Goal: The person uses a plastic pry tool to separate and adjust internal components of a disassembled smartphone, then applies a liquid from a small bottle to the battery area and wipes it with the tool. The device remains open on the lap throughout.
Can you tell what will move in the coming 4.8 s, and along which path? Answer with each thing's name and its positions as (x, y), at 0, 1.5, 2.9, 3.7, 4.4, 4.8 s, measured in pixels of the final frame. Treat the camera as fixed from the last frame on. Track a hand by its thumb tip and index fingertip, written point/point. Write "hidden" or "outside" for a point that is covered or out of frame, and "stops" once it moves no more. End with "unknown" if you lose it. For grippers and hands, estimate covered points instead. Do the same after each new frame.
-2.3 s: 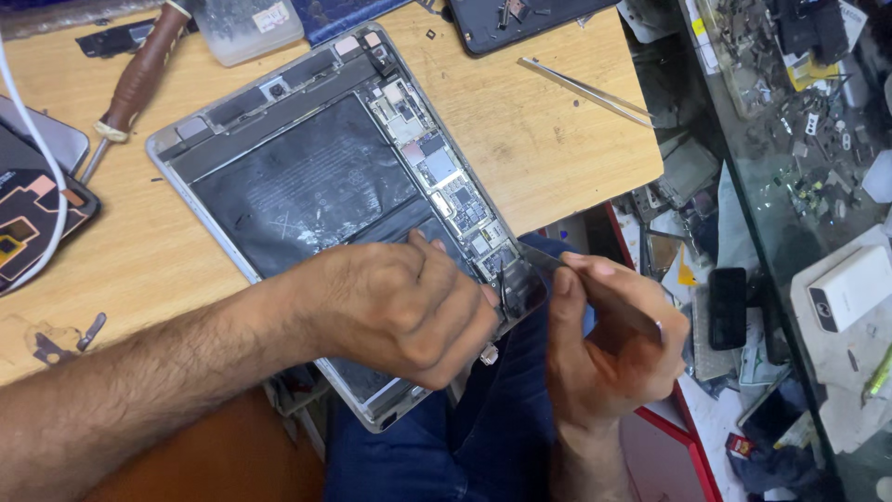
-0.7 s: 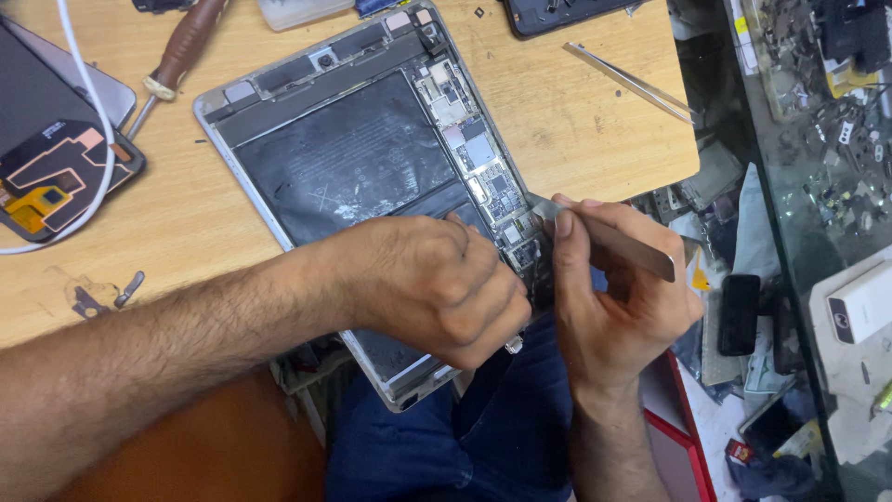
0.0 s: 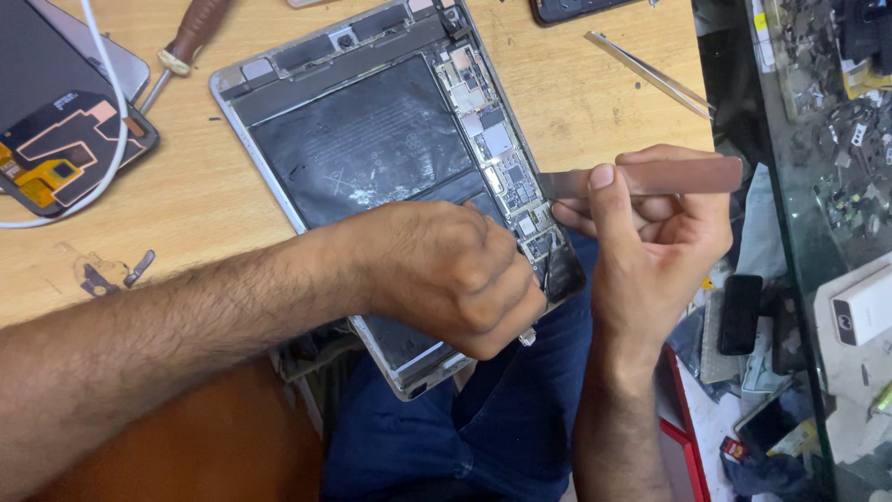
opened tablet with exposed battery: (400, 192) (401, 194) (431, 202) (427, 207) (423, 211) (430, 213)
flat metal pry tool: (641, 179) (633, 155) (658, 142) (639, 149) (612, 152) (645, 123)
left hand: (513, 270)/(467, 274) (516, 264)/(467, 284) (546, 300)/(509, 285) (529, 295)/(499, 296) (531, 302)/(497, 298) (533, 304)/(507, 302)
right hand: (610, 162)/(635, 162) (568, 139)/(591, 141) (592, 134)/(609, 141) (575, 115)/(600, 135) (560, 130)/(580, 141) (581, 114)/(611, 120)

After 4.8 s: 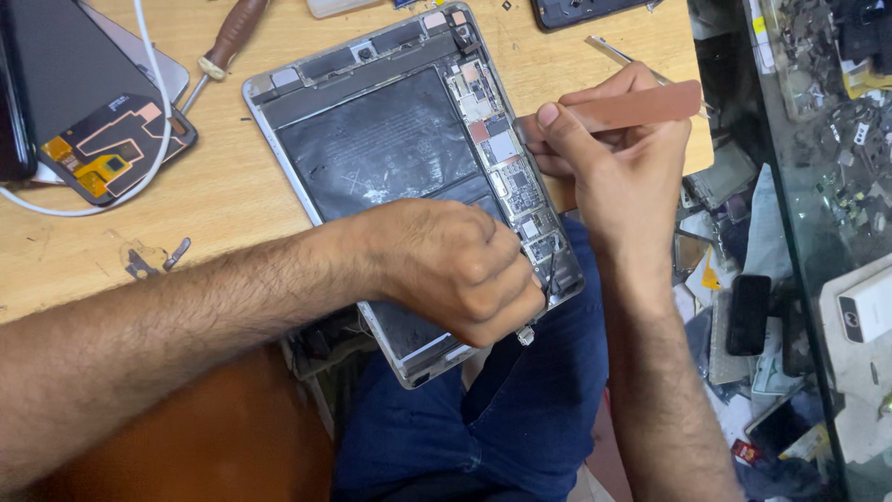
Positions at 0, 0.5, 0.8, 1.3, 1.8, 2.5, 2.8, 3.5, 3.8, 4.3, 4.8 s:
opened tablet with exposed battery: (414, 197) (418, 201) (418, 201) (433, 200) (443, 205) (439, 206) (444, 209) (454, 225) (467, 226) (460, 222) (457, 232)
flat metal pry tool: (609, 113) (580, 127) (605, 95) (572, 65) (612, 26) (590, 27) (723, 53) (700, 186) (725, 204) (691, 223) (682, 273)
left hand: (509, 280)/(482, 277) (510, 287)/(488, 280) (510, 290)/(489, 281) (515, 284)/(497, 276) (532, 288)/(516, 275) (528, 286)/(495, 281) (542, 274)/(497, 277) (569, 302)/(514, 281) (573, 292)/(522, 278) (548, 276)/(509, 272) (534, 268)/(485, 267)
right hand: (551, 106)/(579, 111) (528, 106)/(555, 118) (547, 88)/(568, 99) (525, 48)/(553, 59) (552, 23)/(565, 35) (541, 34)/(561, 36) (652, 44)/(662, 19) (603, 217)/(602, 199) (636, 226)/(628, 220) (597, 254)/(601, 232) (610, 277)/(612, 261)

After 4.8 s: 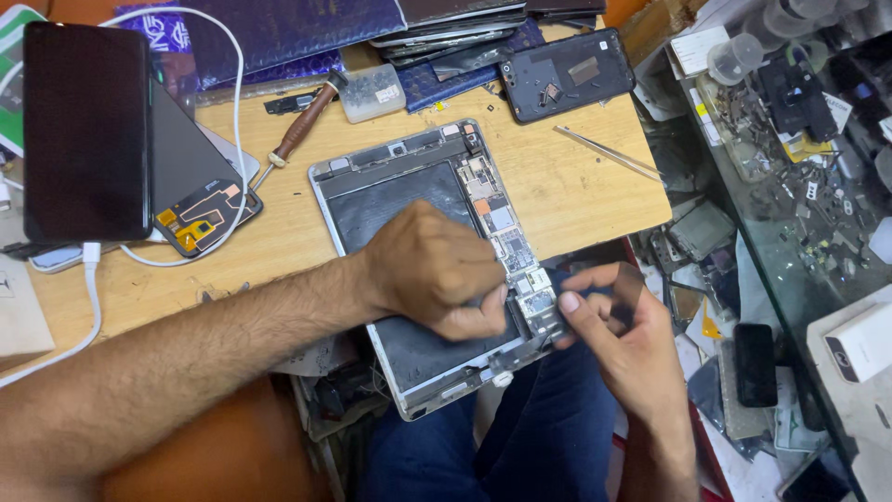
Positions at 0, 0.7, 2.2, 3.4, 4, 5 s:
opened tablet with exposed battery: (439, 265) (444, 320) (599, 484) (570, 463) (571, 457) (596, 456)
flat metal pry tool: (626, 296) (581, 410) (768, 390) (645, 415) (634, 397) (693, 466)
left hand: (491, 285)/(455, 286) (473, 116)/(443, 141) (601, 408)/(591, 383) (584, 403)/(572, 375) (577, 405)/(560, 369) (590, 398)/(582, 372)
right hand: (568, 301)/(572, 289) (546, 415)/(522, 406) (797, 385)/(730, 367) (604, 375)/(618, 378) (593, 366)/(609, 370) (652, 423)/(663, 419)

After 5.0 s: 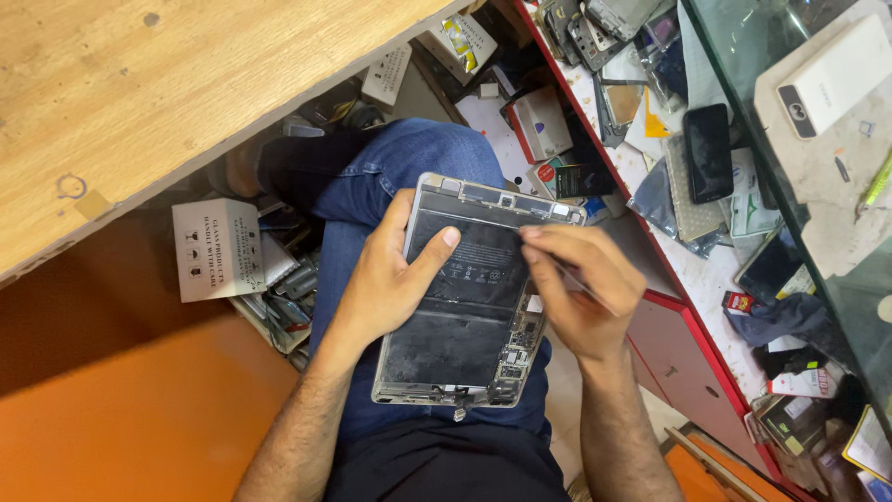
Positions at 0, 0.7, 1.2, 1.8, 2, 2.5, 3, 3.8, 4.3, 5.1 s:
opened tablet with exposed battery: (474, 296) (459, 301) (476, 288) (478, 290) (478, 285) (475, 280) (477, 281) (486, 282) stops
flat metal pry tool: (574, 276) (550, 203) (544, 170) (526, 176) (525, 174) (520, 207) (510, 240) (479, 272) (471, 269) (484, 259)
left hand: (454, 233)/(447, 206) (437, 230)/(429, 211) (459, 225)/(454, 197) (463, 223)/(458, 193) (465, 220)/(457, 196) (465, 215)/(454, 199) (463, 216)/(451, 204) (438, 229)/(447, 207) stops
right hand: (528, 242)/(535, 232) (500, 203)/(514, 181) (493, 180)/(495, 165) (483, 178)/(484, 163) (486, 175)/(490, 161) (482, 199)/(487, 187) (469, 219)/(474, 211) (464, 226)/(463, 222) (451, 259)/(461, 225) (464, 235)/(465, 210)

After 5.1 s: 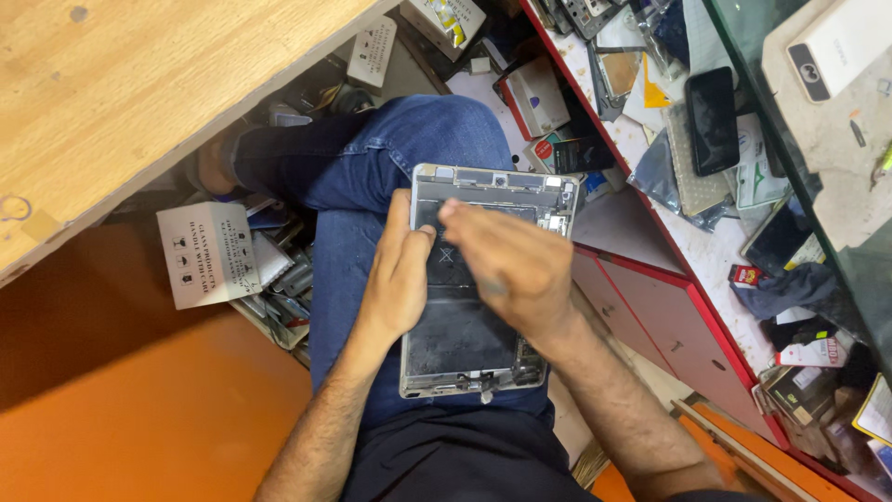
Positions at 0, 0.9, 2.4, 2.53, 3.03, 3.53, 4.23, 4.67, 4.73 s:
opened tablet with exposed battery: (485, 282) (485, 278) (485, 280) (480, 281) (455, 246) (506, 275) (500, 267) stops
flat metal pry tool: (474, 258) (456, 260) (445, 266) (442, 261) (404, 232) (455, 245) (438, 235) stops
small squeeze bottle with green nozzle: hidden hidden hidden hidden outside (819, 248) (525, 190) (502, 184) (503, 185)
left hand: (422, 229)/(436, 203) (420, 228)/(437, 206) (465, 338)/(406, 227) (454, 323)/(401, 225) (420, 282)/(374, 190) (477, 326)/(426, 209) (446, 292)/(416, 204) (443, 298)/(417, 210) (443, 298)/(418, 210)
right hand: (451, 233)/(450, 207) (443, 252)/(438, 238) (443, 263)/(434, 240) (442, 264)/(431, 238) outside unknown

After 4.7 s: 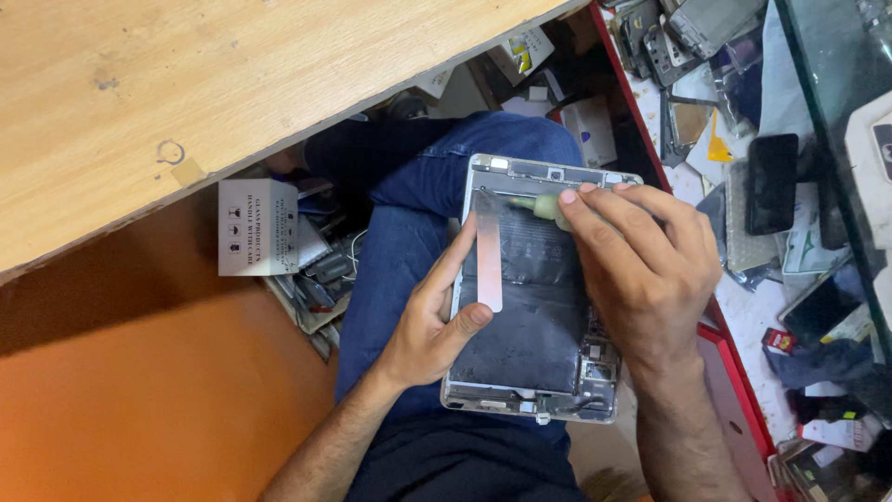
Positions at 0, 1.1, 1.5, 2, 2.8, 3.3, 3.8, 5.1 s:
flat metal pry tool: (488, 252) (488, 252) (487, 251) (490, 249) (496, 254) (493, 246) (481, 248) (504, 242)
small squeeze bottle with green nozzle: (566, 212) (590, 220) (635, 233) outside hidden hidden hidden hidden
left hand: (486, 311)/(469, 223) (484, 310)/(468, 223) (483, 309)/(467, 225) (486, 310)/(467, 213) (505, 318)/(475, 223) (479, 284)/(460, 213) (482, 296)/(460, 220) (496, 297)/(466, 225)
right hand: (576, 215)/(566, 197) (604, 225)/(587, 205) (618, 245)/(648, 215) outside (511, 298)/(498, 268) (494, 265)/(490, 251) (484, 257)/(482, 257) (501, 230)/(516, 238)

